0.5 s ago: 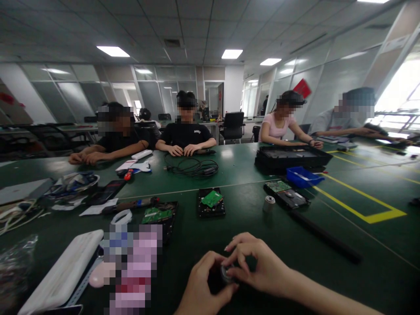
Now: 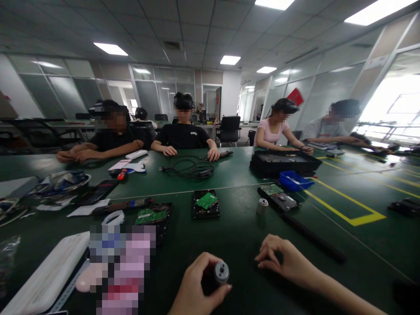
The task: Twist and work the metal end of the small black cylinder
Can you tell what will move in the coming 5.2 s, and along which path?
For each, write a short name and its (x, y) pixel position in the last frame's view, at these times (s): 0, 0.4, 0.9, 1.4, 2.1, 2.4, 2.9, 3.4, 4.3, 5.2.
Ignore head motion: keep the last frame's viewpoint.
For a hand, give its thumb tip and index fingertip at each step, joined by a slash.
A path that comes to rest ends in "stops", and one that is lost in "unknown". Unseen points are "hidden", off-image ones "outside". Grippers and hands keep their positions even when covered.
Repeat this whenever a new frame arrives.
small black cylinder with metal end: (220, 274) (220, 273) (219, 275) (218, 276) (221, 273) (220, 273) (220, 275) (221, 273) (227, 270) (229, 271)
left hand: (226, 286)/(225, 273) (226, 286)/(224, 273) (225, 289)/(224, 275) (225, 286)/(224, 274) (228, 285)/(225, 273) (226, 286)/(225, 272) (225, 287)/(223, 275) (209, 289)/(213, 253) (181, 271)/(181, 262) (225, 264)/(217, 262)
right hand: (258, 261)/(278, 265) (258, 264)/(279, 272) (219, 272)/(243, 280) (220, 275)/(215, 268) (260, 274)/(253, 260) (243, 264)/(242, 259) (217, 275)/(218, 270) (223, 295)/(219, 261) (226, 286)/(222, 266) (224, 290)/(219, 270)

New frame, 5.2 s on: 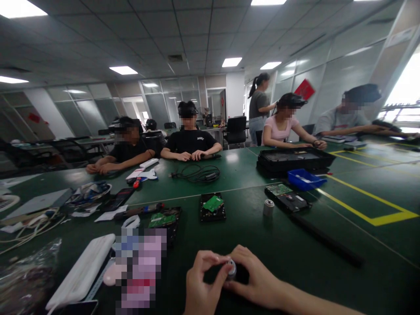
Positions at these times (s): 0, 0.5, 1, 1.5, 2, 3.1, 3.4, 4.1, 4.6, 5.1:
small black cylinder with metal end: (231, 270) (228, 268) (228, 268) (229, 270) (228, 270) (229, 268) (230, 270) (226, 268) (221, 267) (219, 268)
left hand: (226, 264)/(219, 262) (230, 271)/(223, 249) (233, 275)/(232, 250) (229, 263)/(231, 260) (192, 278)/(193, 268) (227, 264)/(226, 261) (228, 264)/(228, 260) (232, 280)/(229, 261) (229, 275)/(225, 260) (227, 276)/(227, 263)
right hand: (227, 288)/(223, 269) (228, 284)/(221, 268) (225, 287)/(220, 269) (224, 290)/(221, 273) (224, 289)/(218, 265) (225, 289)/(223, 274) (226, 289)/(222, 272) (234, 258)/(240, 256) (267, 270)/(275, 270) (224, 266)/(231, 267)

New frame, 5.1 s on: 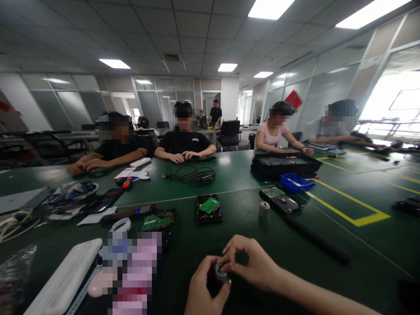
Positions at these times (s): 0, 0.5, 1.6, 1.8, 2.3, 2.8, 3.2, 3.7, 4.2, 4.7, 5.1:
right hand: (225, 269)/(233, 269) (221, 269)/(235, 274) (261, 269)/(276, 273) (263, 276)/(279, 278) (220, 270)/(239, 277) (218, 270)/(235, 271) (228, 287)/(238, 271) (224, 264)/(243, 264) (266, 272)/(283, 276) (220, 272)/(244, 273) (216, 274)/(237, 270)

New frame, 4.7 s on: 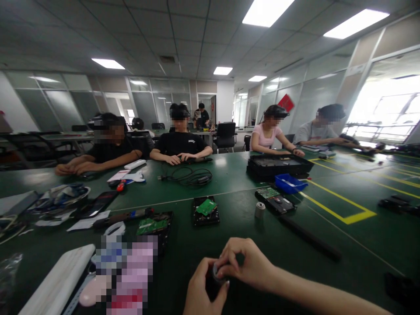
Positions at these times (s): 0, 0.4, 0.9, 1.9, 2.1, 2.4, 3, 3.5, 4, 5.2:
left hand: (225, 280)/(224, 269) (224, 281)/(224, 269) (225, 280)/(223, 269) (227, 288)/(225, 267) (225, 288)/(225, 267) (225, 287)/(224, 268) (227, 287)/(224, 269) (228, 286)/(223, 266) (227, 285)/(223, 265) (225, 288)/(223, 268)
right hand: (218, 274)/(241, 273) (214, 276)/(234, 271) (221, 263)/(240, 265) (225, 268)/(247, 274) (219, 271)/(239, 278) (218, 269)/(238, 277) (220, 269)/(231, 272) (264, 268)/(268, 267) (250, 262)/(249, 259) (225, 274)/(220, 254)

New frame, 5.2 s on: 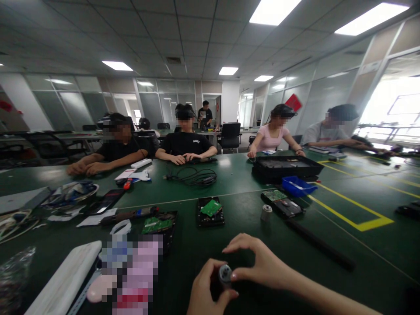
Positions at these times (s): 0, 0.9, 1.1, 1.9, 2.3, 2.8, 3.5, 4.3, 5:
left hand: (231, 292)/(229, 272) (235, 289)/(228, 269) (234, 289)/(229, 269) (232, 291)/(229, 276) (232, 290)/(228, 269) (230, 285)/(225, 266) (231, 288)/(227, 267) (226, 276)/(225, 261) (185, 298)/(184, 284)
right hand: (232, 279)/(227, 258) (280, 286)/(273, 272) (259, 268)/(257, 265) (225, 281)/(219, 266) (254, 262)/(251, 258) (268, 277)/(265, 274) (224, 273)/(222, 272) (231, 297)/(224, 273) (230, 297)/(223, 271)

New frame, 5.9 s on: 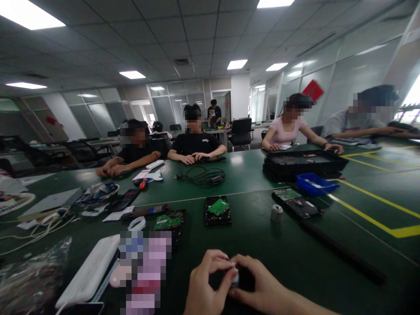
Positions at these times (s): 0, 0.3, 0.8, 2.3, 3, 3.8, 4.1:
left hand: (230, 269)/(231, 265) (229, 275)/(232, 263) (220, 262)/(219, 260) (231, 278)/(228, 263) (237, 289)/(234, 273) (237, 289)/(234, 275) (237, 291)/(235, 269)
right hand: (233, 295)/(228, 273) (234, 293)/(227, 273) (232, 297)/(227, 273) (235, 298)/(227, 271) (236, 266)/(236, 263) (283, 284)/(286, 281) (271, 273)/(279, 277)

